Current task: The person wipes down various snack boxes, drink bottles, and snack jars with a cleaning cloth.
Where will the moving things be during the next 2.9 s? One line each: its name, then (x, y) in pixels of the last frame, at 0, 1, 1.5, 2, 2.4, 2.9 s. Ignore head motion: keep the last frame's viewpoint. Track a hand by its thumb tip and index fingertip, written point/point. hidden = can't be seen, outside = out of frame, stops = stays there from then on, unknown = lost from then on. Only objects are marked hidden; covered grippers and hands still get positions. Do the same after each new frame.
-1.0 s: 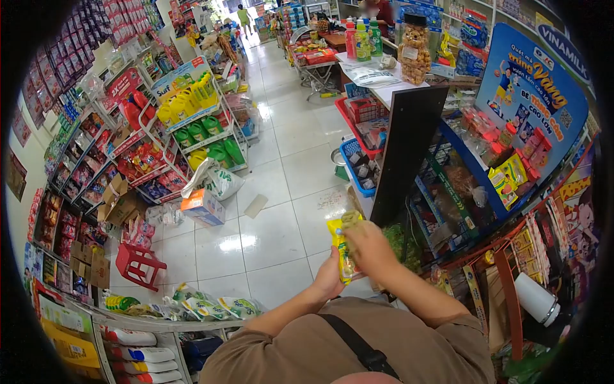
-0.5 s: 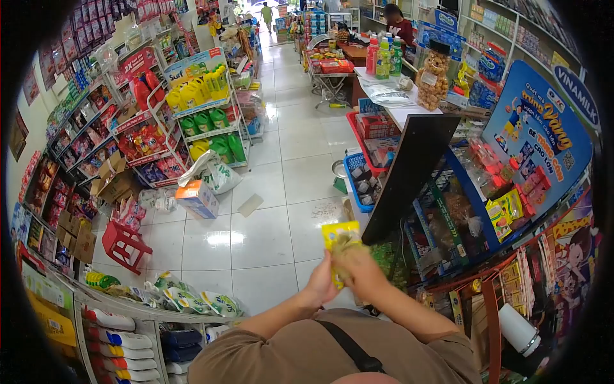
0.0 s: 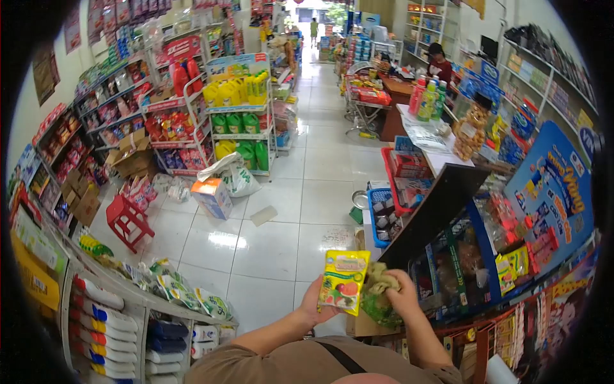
yellow snack packet: (343, 281) (325, 272) (325, 284) (391, 304) (505, 265) (515, 263)
crumpled olive-green cleaning cloth: (380, 282) (325, 290) (338, 300) (382, 296) (414, 291) (354, 242)
left hand: (326, 274)/(351, 272) (311, 277)/(331, 272) (326, 297)/(324, 275) (375, 294)/(389, 294) (406, 280)/(414, 281) (343, 231)/(353, 233)
right hand: (390, 291)/(386, 276) (332, 299)/(325, 291) (344, 299)/(342, 288) (389, 316)/(388, 302) (501, 264)/(502, 259) (511, 248)/(508, 243)

